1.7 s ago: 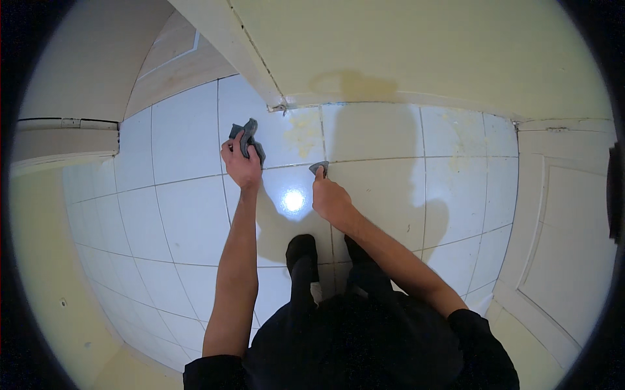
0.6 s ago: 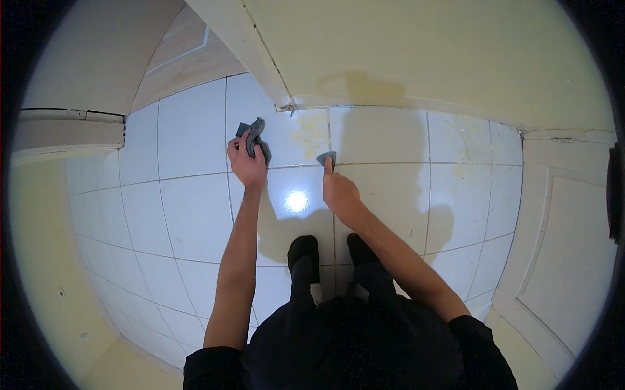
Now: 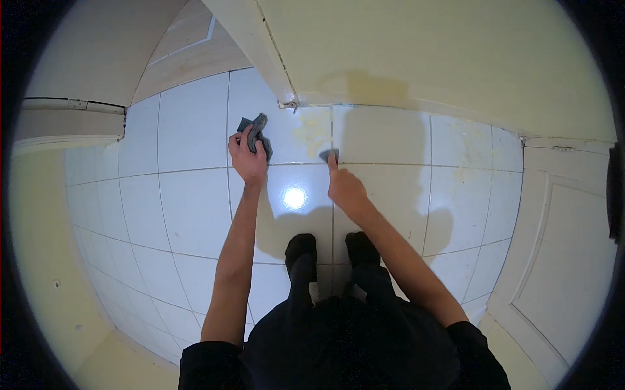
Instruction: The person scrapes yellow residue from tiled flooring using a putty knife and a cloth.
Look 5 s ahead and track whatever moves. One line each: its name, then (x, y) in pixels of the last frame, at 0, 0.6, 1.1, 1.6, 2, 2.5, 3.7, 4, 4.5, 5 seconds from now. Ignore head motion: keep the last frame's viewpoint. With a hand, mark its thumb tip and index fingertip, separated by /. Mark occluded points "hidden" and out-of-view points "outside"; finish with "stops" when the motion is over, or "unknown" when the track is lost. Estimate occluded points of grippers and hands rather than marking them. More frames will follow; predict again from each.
metal putty knife: (330, 157) (331, 162) (332, 146) (335, 141) (332, 138) (329, 140) (332, 127) (331, 116) (332, 113) (327, 111)
right hand: (337, 180)/(338, 153) (335, 180)/(336, 157) (336, 165)/(336, 145) (339, 160)/(339, 141) (338, 154)/(337, 137) (335, 154)/(335, 140) (337, 137)/(336, 126) (336, 135)/(336, 125) (337, 137)/(338, 118) (321, 132)/(326, 121)

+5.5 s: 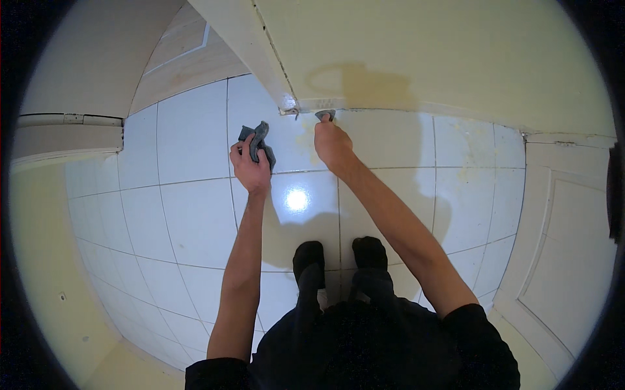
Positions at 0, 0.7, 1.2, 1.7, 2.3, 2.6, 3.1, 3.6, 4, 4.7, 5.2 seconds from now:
metal putty knife: (325, 116) (332, 162) (325, 175) (320, 176) (325, 168) (324, 164) (320, 159) (317, 164) (324, 164) (326, 159) (326, 167)
right hand: (320, 135)/(324, 127) (340, 192)/(335, 166) (332, 210)/(330, 180) (325, 198)/(323, 183) (338, 199)/(333, 170) (328, 185)/(329, 159) (324, 181)/(323, 155) (323, 185)/(322, 161) (326, 190)/(324, 177) stops

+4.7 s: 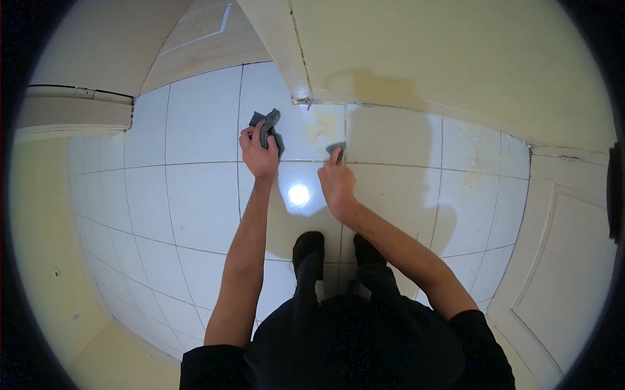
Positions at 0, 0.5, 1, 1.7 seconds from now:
right hand: (337, 178)/(335, 171) (336, 178)/(334, 171) (337, 165)/(340, 149) (338, 178)/(343, 155)

